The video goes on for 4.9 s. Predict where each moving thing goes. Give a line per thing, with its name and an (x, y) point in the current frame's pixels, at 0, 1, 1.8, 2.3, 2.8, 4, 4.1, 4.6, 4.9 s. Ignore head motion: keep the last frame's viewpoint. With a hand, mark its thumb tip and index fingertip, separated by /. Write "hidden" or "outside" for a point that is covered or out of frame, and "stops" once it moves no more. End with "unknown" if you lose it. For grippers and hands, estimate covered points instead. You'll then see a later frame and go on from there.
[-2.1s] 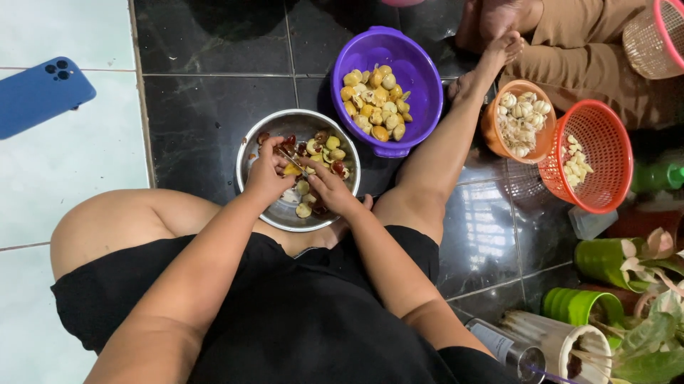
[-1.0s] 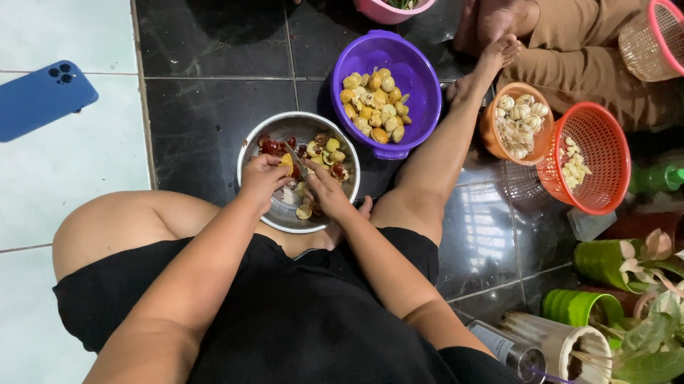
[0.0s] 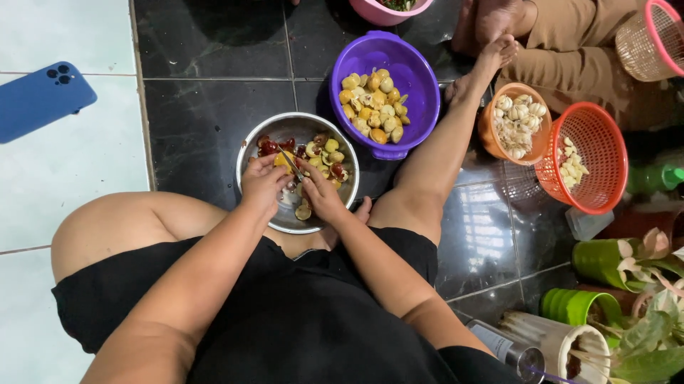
small knife with teal handle: (299, 172) (302, 165) (310, 179) (321, 178) (359, 157) (303, 170) stops
yellow jengkol bean: (283, 161) (283, 162) (265, 155) (275, 157) (336, 158) hidden hidden hidden hidden
left hand: (286, 166)/(276, 156) (286, 166)/(272, 160) (260, 157)/(257, 145) (269, 158)/(267, 144) (302, 170)/(303, 164) (294, 174)/(288, 159) (295, 176)/(287, 159) (293, 176)/(293, 169) (295, 176)/(293, 168)
right hand: (305, 179)/(297, 159) (311, 175)/(303, 159) (310, 189)/(302, 171) (307, 183)/(315, 163) (346, 158)/(346, 156) (313, 179)/(301, 167) (312, 181)/(300, 169) (307, 183)/(299, 161) (312, 180)/(300, 165)

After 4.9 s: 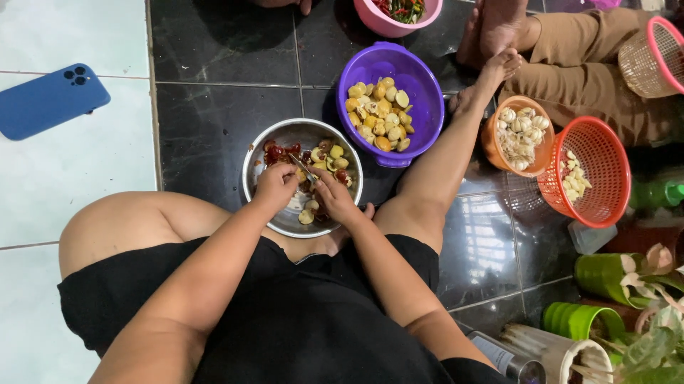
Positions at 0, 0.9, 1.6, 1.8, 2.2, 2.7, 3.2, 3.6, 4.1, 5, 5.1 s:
small knife with teal handle: (309, 173) (309, 173) (312, 170) (310, 169) (310, 169) (330, 159) (315, 169) (323, 183) (348, 174) (405, 156) (400, 150)
yellow jengkol bean: (297, 175) (296, 169) (299, 168) (298, 169) (297, 168) (302, 168) (301, 171) (269, 154) (286, 165) hidden hidden
left hand: (300, 180)/(299, 171) (298, 171)/(298, 168) (297, 171)/(296, 166) (295, 170)/(295, 164) (295, 170)/(294, 163) (301, 175)/(299, 166) (300, 174)/(303, 168) (269, 157)/(268, 153) (287, 168)/(283, 167) (327, 159)/(319, 151) (327, 161)/(320, 153)
right hand: (317, 184)/(306, 169) (317, 182)/(309, 167) (321, 181)/(312, 169) (320, 179)/(311, 168) (318, 179)/(310, 169) (330, 169)/(329, 162) (321, 176)/(313, 165) (318, 198)/(318, 192) (336, 174)/(337, 175) (395, 160)/(414, 144) (404, 158)/(408, 145)

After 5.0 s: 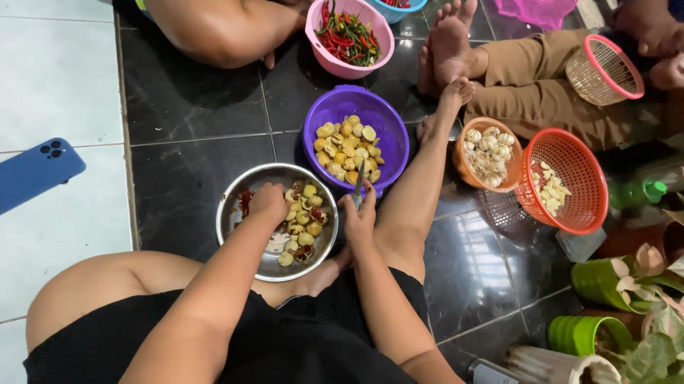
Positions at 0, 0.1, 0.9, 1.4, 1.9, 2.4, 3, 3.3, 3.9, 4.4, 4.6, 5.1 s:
small knife with teal handle: (358, 192) (352, 187) (286, 216) (277, 225) (285, 216) (288, 226) (277, 222) (274, 232) (294, 231) (295, 222) (295, 219) (339, 199)
yellow jengkol bean: hidden hidden (276, 203) (266, 215) (261, 216) (253, 219) (262, 224) (260, 221) (244, 216) (274, 229) (285, 243) hidden
left hand: (289, 203)/(281, 195) (290, 204)/(283, 197) (275, 215)/(273, 200) (267, 224)/(262, 215) (260, 226)/(256, 215) (250, 217)/(256, 209) (256, 217)/(265, 224) (250, 214)/(261, 224) (237, 212)/(248, 216) (278, 241)/(274, 222) (288, 255)/(284, 226) (280, 267)/(278, 255)
right hand: (348, 196)/(365, 179) (356, 194)/(360, 180) (295, 222)/(287, 208) (288, 236)/(277, 218) (294, 228)/(284, 208) (291, 233)/(284, 209) (288, 228)/(275, 216) (283, 235)/(270, 217) (290, 240)/(288, 221) (280, 236)/(291, 214) (282, 238)/(289, 215) (337, 200)/(338, 186)

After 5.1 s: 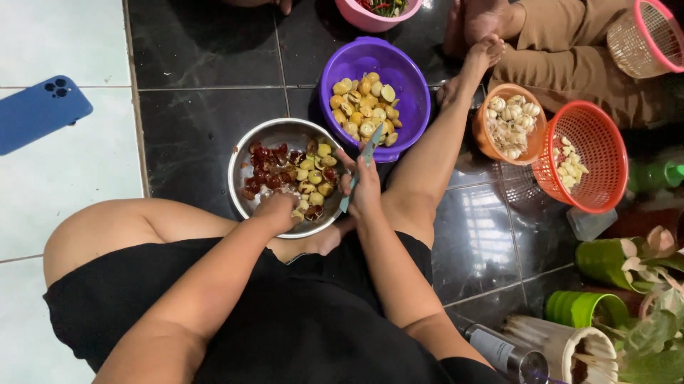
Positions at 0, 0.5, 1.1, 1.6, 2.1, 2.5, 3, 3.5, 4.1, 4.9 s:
small knife with teal handle: (366, 156) (359, 160) (300, 179) stops
left hand: (298, 220)/(296, 209) (303, 228)/(299, 209) (286, 176)/(286, 171) (290, 177)/(285, 170) (292, 178)/(286, 169) (289, 179)/(284, 170) (287, 182)/(285, 168) (287, 186)/(284, 168) (279, 180)/(282, 170) (274, 170)/(275, 161)
right hand: (364, 156)/(365, 142) (354, 164)/(352, 151) (310, 184)/(299, 170) (309, 186)/(297, 172) (311, 185)/(297, 170) (313, 183)/(300, 170) (311, 185)/(299, 172) (309, 184)/(297, 172) (306, 183)/(294, 171) (305, 185)/(301, 166)

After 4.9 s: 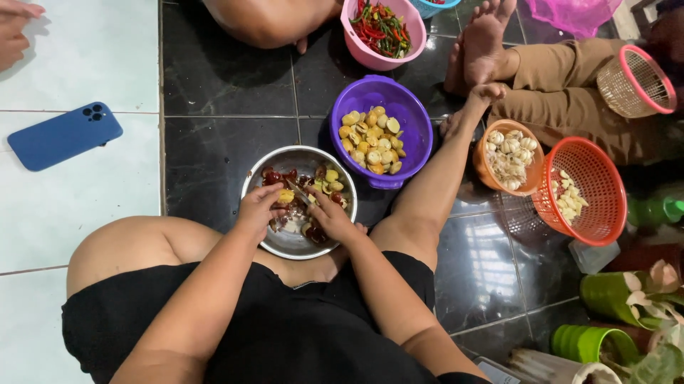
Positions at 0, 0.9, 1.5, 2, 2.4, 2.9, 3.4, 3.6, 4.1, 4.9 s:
small knife with teal handle: (306, 198) (307, 201) (372, 174) (368, 178) (358, 180) (325, 187) (368, 173) (365, 174) stops
left hand: (280, 191)/(281, 183) (292, 202)/(292, 206) (309, 207)/(314, 200) (305, 201)/(305, 201) (301, 199)/(300, 194) (308, 196)/(316, 192) (300, 202)/(302, 195) (301, 203)/(303, 199) (300, 202)/(301, 198) (300, 211)/(297, 194)
right hand: (309, 205)/(306, 188) (305, 215)/(303, 186) (360, 175)/(368, 163) (357, 182)/(362, 169) (349, 183)/(351, 169) (314, 200)/(323, 170) (368, 177)/(375, 163) (364, 177)/(373, 163) (359, 179)/(371, 164) (354, 178)/(362, 163)

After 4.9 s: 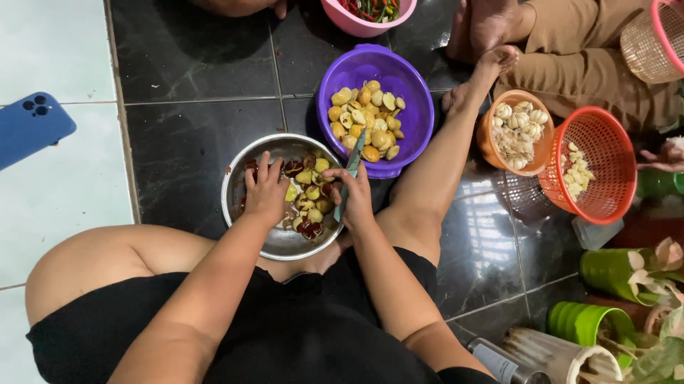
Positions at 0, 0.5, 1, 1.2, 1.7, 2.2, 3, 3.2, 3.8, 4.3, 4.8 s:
small knife with teal handle: (352, 166) (353, 165) (382, 168) (376, 167) (373, 166) (373, 163) (371, 161) (348, 155) (293, 189) stops
yellow jengkol bean: hidden hidden hidden hidden hidden hidden hidden (299, 193) (273, 190) (269, 190) (275, 193)
left hand: (288, 202)/(284, 184) (277, 185)/(274, 189) (305, 178)/(306, 171) (301, 181)/(297, 179) (291, 188)/(293, 185) (292, 175)/(291, 176) (302, 209)/(295, 190) (302, 206)/(294, 187) (275, 203)/(272, 174) (271, 199)/(266, 171) (279, 199)/(272, 181)
right hand: (345, 170)/(354, 151) (345, 169)/(352, 151) (374, 165)/(385, 153) (366, 166)/(376, 153) (362, 166)/(369, 154) (362, 165)/(369, 151) (359, 163)/(370, 149) (338, 165)/(342, 150) (302, 196)/(289, 183) (299, 198)/(290, 182) (297, 200)/(289, 185)

